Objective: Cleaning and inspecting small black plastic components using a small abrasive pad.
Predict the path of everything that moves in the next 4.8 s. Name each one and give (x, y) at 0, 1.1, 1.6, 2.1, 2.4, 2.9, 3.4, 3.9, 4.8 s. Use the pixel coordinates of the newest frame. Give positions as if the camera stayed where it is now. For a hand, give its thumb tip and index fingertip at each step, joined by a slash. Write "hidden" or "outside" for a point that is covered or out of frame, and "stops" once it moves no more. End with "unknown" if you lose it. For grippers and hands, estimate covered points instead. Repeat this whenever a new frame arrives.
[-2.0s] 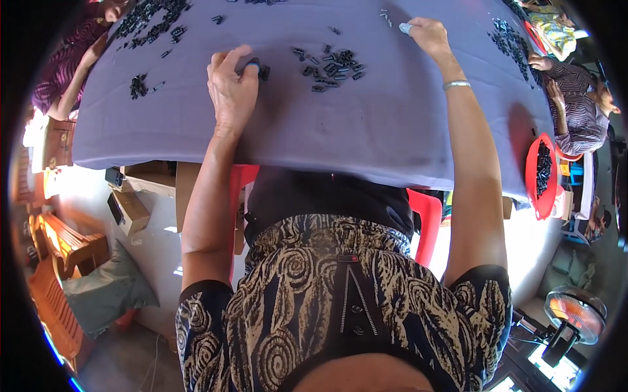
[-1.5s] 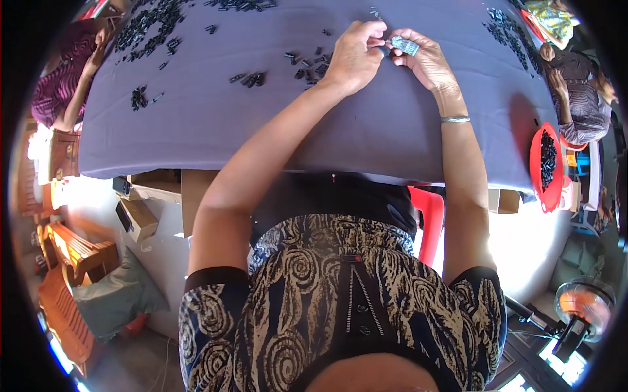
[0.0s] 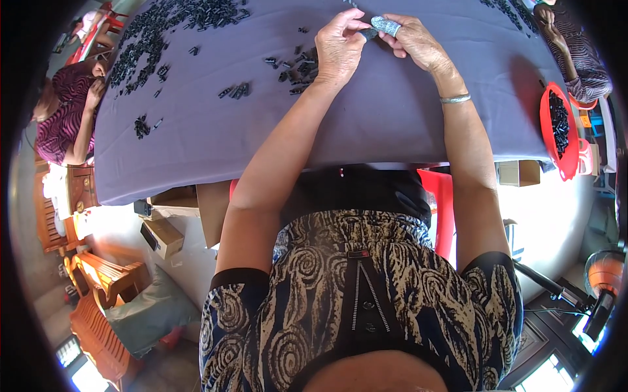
small black plastic component: (369, 31) (370, 29) (381, 36) (328, 11) (276, 21) (264, 76) (256, 79) (253, 79) hidden
left hand: (359, 33)/(362, 13) (357, 33)/(363, 9) (372, 47)/(377, 22) (323, 16)/outside (267, 28)/(265, 8) (258, 84)/(265, 70) (252, 89)/(255, 71) (250, 89)/(253, 71) (295, 102)/(286, 73)
right hand: (383, 17)/(380, 33) (378, 24)/(375, 29) (391, 25)/(386, 27) (403, 23)/(391, 21) (421, 10)/(411, 14) (407, 10)/(397, 13) (336, 42)/(326, 39) (274, 64)/(275, 58) (304, 27)/(306, 19)

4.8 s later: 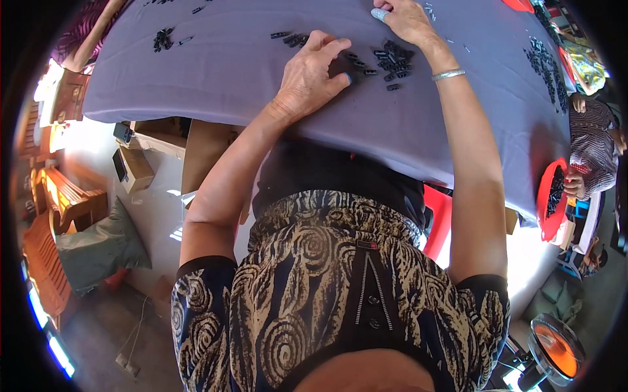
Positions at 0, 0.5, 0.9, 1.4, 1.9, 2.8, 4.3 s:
small black plastic component: hidden hidden (349, 67) (354, 70) (362, 67) (363, 71) (339, 53)
left hand: (342, 74)/(348, 44) (321, 60)/(342, 45) (332, 76)/(348, 66) (332, 74)/(353, 67) (343, 75)/(365, 64) (357, 78)/(363, 64) (333, 61)/(341, 48)
right hand: (376, 11)/(380, 5) (390, 32)/(391, 30) (468, 65)/(466, 49) (461, 76)/(457, 68) (436, 75)/(436, 72) (380, 75)/(371, 64) (426, 55)/(420, 48)

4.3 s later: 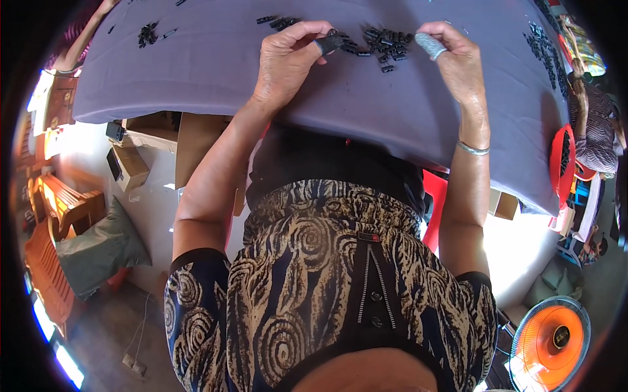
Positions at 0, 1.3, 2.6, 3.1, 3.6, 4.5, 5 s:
small black plastic component: (333, 34) (339, 39) (352, 47) (351, 38) (368, 48) (345, 48) (304, 32)
left hand: (327, 43)/(334, 29) (328, 50)/(339, 34) (334, 58)/(350, 44) (338, 49)/(349, 34) (365, 62)/(369, 41) (366, 55)/(367, 31) (295, 38)/(306, 22)
right hand: (425, 36)/(419, 30) (389, 46)/(380, 41) (362, 38)/(357, 31) (375, 16)/(364, 33) (373, 39)/(380, 66) (363, 31)/(351, 55) (452, 9)/(444, 35)

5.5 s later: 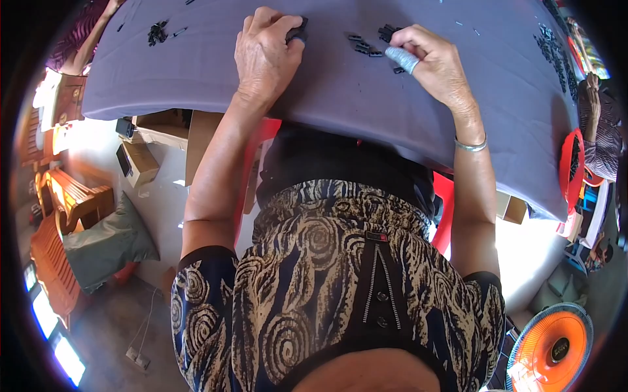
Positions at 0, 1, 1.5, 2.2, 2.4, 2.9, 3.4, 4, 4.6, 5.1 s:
small black plastic component: (300, 25) (286, 44) stops
small black plastic component: hidden (362, 45) (367, 55) (367, 49) (365, 47) (365, 47) (364, 46) (318, 18) (340, 30) (348, 34)
left hand: (292, 37)/(299, 21) (347, 47)/(354, 37) (361, 61)/(372, 52) (359, 58)/(367, 46) (356, 58)/(367, 44) (356, 59)/(366, 43) (357, 57)/(365, 43) (312, 30)/(318, 15) (330, 41)/(339, 23) (335, 45)/(348, 29)
right hand: (397, 49)/(399, 44) (378, 54)/(378, 46) (468, 30)/(456, 14) (376, 42)/(369, 36) (373, 41)/(368, 35) (374, 40)/(370, 32) (377, 44)/(369, 37) (443, 38)/(434, 20) (406, 42)/(399, 31) (393, 45)/(390, 38)

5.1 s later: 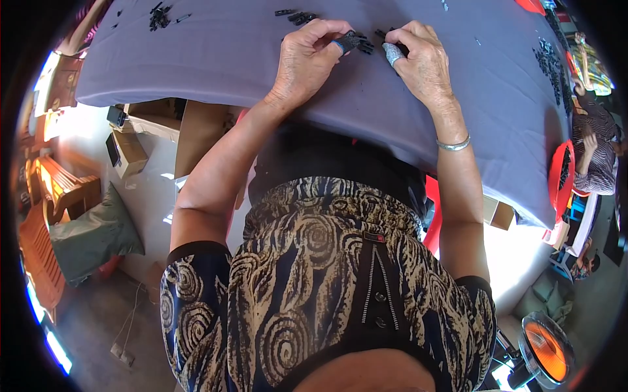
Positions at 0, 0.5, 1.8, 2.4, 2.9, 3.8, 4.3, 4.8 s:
small black plastic component: (351, 33) (349, 33) (366, 41) (367, 45) (367, 41) (365, 92) (376, 50) (317, 28)
left hand: (337, 43)/(351, 29) (335, 43)/(349, 27) (353, 52)/(362, 38) (352, 55)/(363, 43) (354, 53)/(366, 39) (391, 101)/(403, 78) (370, 71)/(379, 34) (309, 34)/(320, 20)
right hand: (393, 48)/(391, 41) (396, 46)/(393, 36) (376, 37)/(370, 32) (379, 42)/(372, 33) (397, 28)/(381, 25) (399, 69)/(361, 88) (391, 41)/(368, 69) (442, 53)/(440, 48)

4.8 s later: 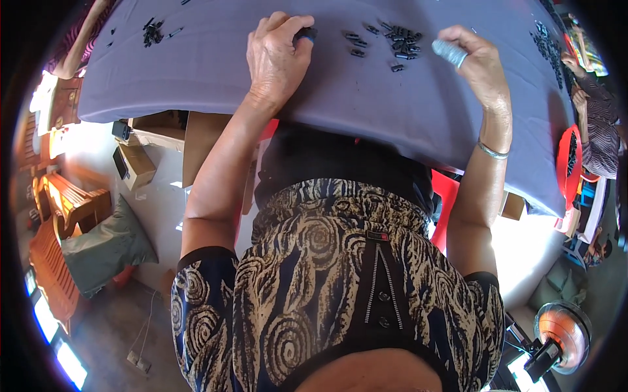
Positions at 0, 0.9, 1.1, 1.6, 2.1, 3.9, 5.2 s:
small black plastic component: hidden (376, 71) (375, 77) (369, 68) (362, 60) (365, 51) (350, 44)
left hand: (300, 38)/(310, 23) (356, 78)/(384, 60) (351, 80)/(375, 66) (353, 78)/(370, 60) (348, 67)/(364, 57) (353, 61)/(363, 49) (339, 60)/(350, 44)
right hand: (437, 45)/(434, 40) (388, 75)/(383, 67) (383, 75)/(376, 70) (373, 69)/(377, 69) (465, 28)/(459, 17) (377, 51)/(374, 42) (413, 35)/(412, 30)

